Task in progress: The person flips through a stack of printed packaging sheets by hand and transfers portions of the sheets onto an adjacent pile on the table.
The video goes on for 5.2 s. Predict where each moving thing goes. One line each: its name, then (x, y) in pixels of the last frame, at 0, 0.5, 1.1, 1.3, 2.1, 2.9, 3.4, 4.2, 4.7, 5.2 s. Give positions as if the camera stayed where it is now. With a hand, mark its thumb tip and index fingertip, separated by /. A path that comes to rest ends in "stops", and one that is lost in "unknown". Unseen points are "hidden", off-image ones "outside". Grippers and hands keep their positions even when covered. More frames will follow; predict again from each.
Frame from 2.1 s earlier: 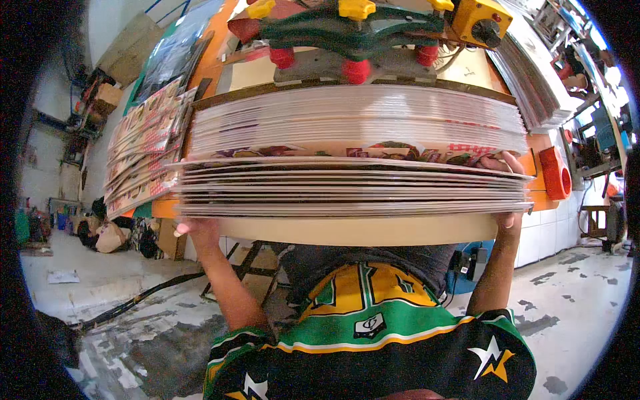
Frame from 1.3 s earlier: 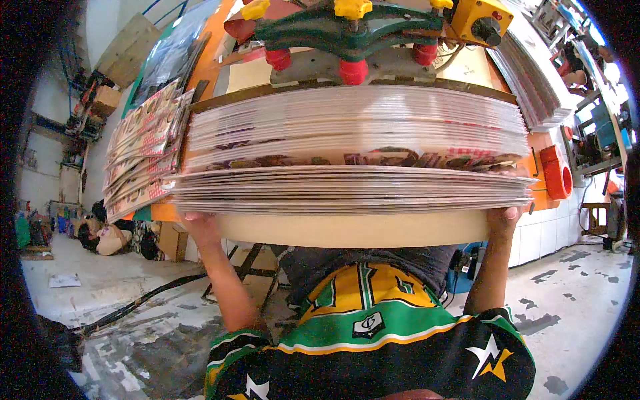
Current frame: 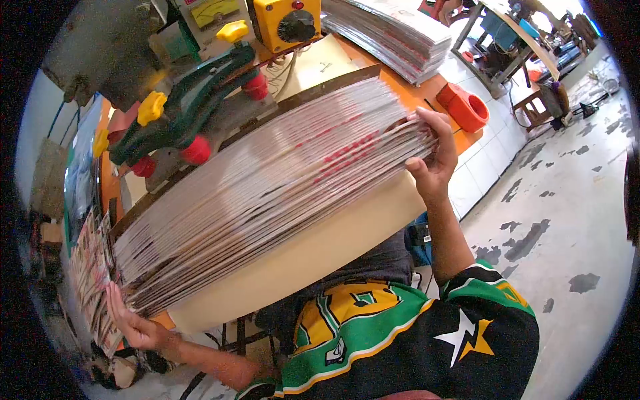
long stack of printed packaging sheets: (280, 200) (287, 202) (266, 210) (260, 213) (277, 200) (266, 211) (268, 211) (264, 217) (266, 208) (276, 210)
left hand: (123, 313)/(112, 288) (126, 323)/(120, 300) (122, 316)/(122, 295) (122, 315)/(120, 294) (121, 316)/(121, 294) (124, 322)/(122, 295) (123, 319)/(122, 294) (130, 325)/(127, 296) (121, 322)/(104, 309) (120, 320)/(119, 290)
right hand: (410, 158)/(424, 111) (420, 160)/(424, 126) (418, 145)/(420, 117) (421, 144)/(424, 129) (423, 145)/(419, 129) (424, 149)/(421, 140) (419, 147)/(419, 135) (411, 145)/(412, 144) (426, 141)/(424, 120) (463, 149)/(426, 120)

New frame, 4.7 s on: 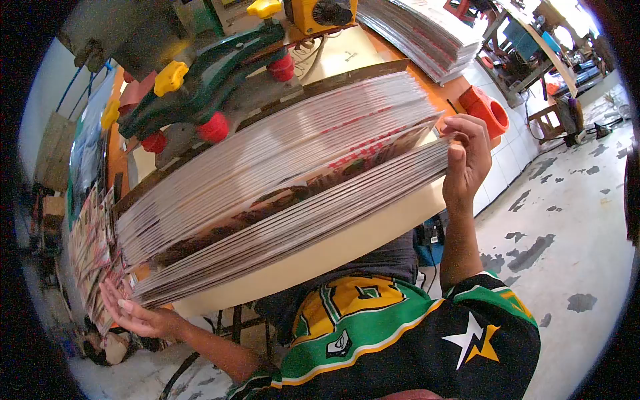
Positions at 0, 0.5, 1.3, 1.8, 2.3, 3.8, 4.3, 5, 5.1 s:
long stack of printed packaging sheets: (288, 195) (297, 197) (302, 199) (295, 192) (295, 191) (291, 182) (293, 178) (287, 181) (286, 181)
left hand: (119, 304)/(102, 289) (118, 301)/(118, 269) (122, 301)/(117, 273) (127, 301)/(125, 282) (130, 310)/(128, 289) (139, 307)/(140, 282) (137, 307)/(133, 286) (139, 306)/(137, 282) (141, 304)/(138, 280)
right hand: (455, 142)/(452, 121) (487, 155)/(453, 121) (461, 169)/(454, 125) (446, 159)/(452, 133) (444, 161)/(444, 135) (437, 169)/(444, 137) (432, 172)/(435, 141) (442, 162)/(439, 138) (447, 161)/(441, 137)

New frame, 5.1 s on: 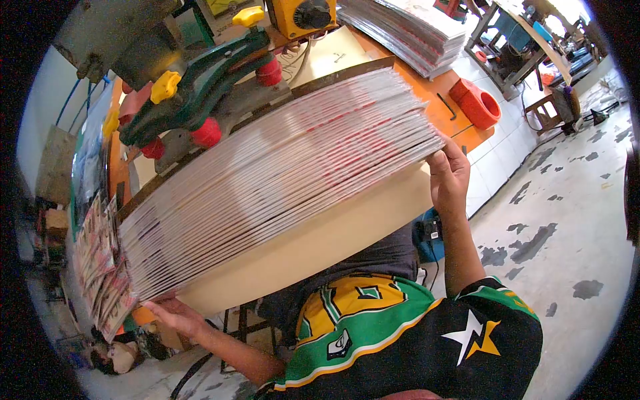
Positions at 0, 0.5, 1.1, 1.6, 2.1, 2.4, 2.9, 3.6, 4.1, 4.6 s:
long stack of printed packaging sheets: (278, 180) (277, 180) (276, 179) (277, 176) (277, 174) (276, 173) (281, 182) (277, 183) (276, 197) (278, 196)
left hand: (144, 307)/(142, 284) (148, 303)/(151, 281) (136, 308)/(138, 281) (130, 309)/(134, 275) (127, 304)/(135, 272) (129, 306)/(135, 274) (149, 319)/(147, 283) (147, 312)/(147, 275) (152, 313)/(150, 275) (154, 311)/(151, 274)
right hand: (436, 152)/(429, 129) (434, 156)/(434, 116) (433, 143)/(417, 109) (467, 124)/(409, 100) (468, 104)/(403, 90) (460, 107)/(403, 102) (470, 123)/(413, 104) (461, 115)/(411, 97) (462, 117)/(415, 97) (465, 119)/(418, 99)

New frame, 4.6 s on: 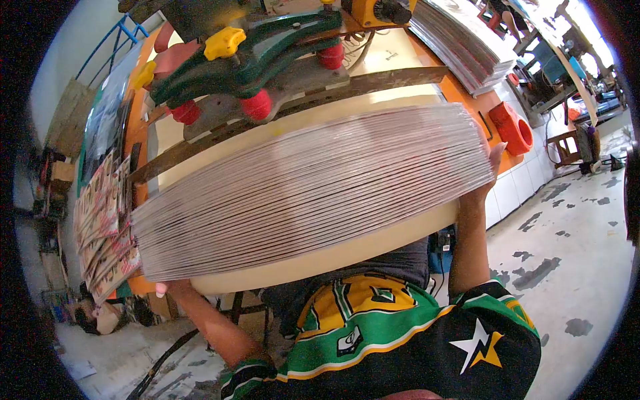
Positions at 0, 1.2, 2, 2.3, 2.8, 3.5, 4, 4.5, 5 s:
long stack of printed packaging sheets: (318, 186) (256, 211) (267, 201) (296, 192) (315, 186) (317, 185) (321, 196) (310, 177) (302, 164)
right hand: (508, 145)/(467, 115) (407, 233)/(402, 97) (404, 248)/(376, 144) (460, 192)/(451, 94) (523, 139)/(459, 101) (531, 159)/(462, 107) (467, 218)/(450, 152) (446, 184)/(443, 139) (460, 162)/(443, 124)

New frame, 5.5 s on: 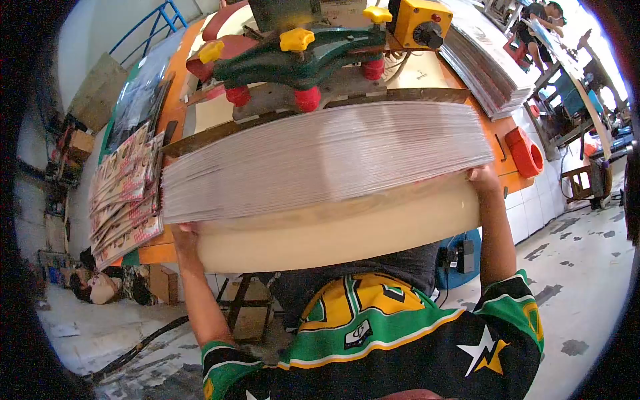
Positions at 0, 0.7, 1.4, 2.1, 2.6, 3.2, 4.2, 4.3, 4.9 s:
long stack of printed packaging sheets: (328, 159) (333, 162) (337, 153) (320, 162) (335, 166) (348, 167) (353, 164) (350, 164) (322, 167)
left hand: (176, 229)/(184, 202) (176, 231)/(181, 213) (177, 219)/(182, 208) (194, 229)/(183, 215) (168, 235)/(175, 223) (170, 237)/(173, 220) (160, 236)/(171, 217) (161, 237)/(171, 218) (190, 234)/(192, 222)
right hand: (467, 169)/(458, 145) (463, 183)/(461, 156) (459, 182)/(457, 157) (485, 180)/(469, 153) (483, 181)/(471, 158) (459, 196)/(461, 157) (461, 189)/(463, 146) (461, 187)/(462, 148) (477, 172)/(470, 167)

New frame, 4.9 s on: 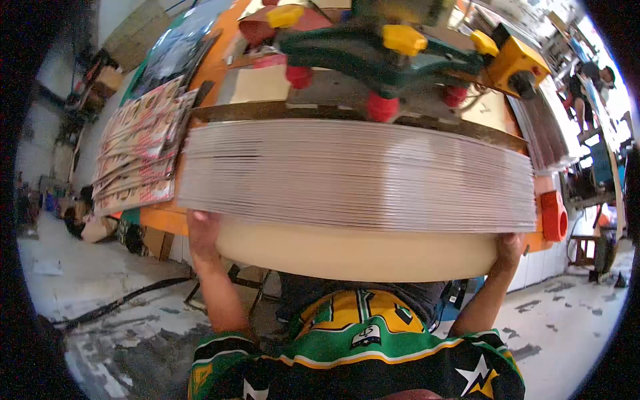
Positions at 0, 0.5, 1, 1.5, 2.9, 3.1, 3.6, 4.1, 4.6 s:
long stack of printed packaging sheets: (363, 175) (358, 173) (354, 174) (357, 177) (358, 162) stops
left hand: (202, 207)/(206, 193) (179, 205)/(196, 183) (185, 226)/(184, 169) (207, 218)/(175, 149) (105, 170)/(112, 151) (129, 147)/(127, 140) (178, 145)/(162, 111) (166, 148)/(165, 116) (148, 147)/(149, 123)
right hand: (506, 220)/(500, 213) (523, 234)/(513, 204) unknown

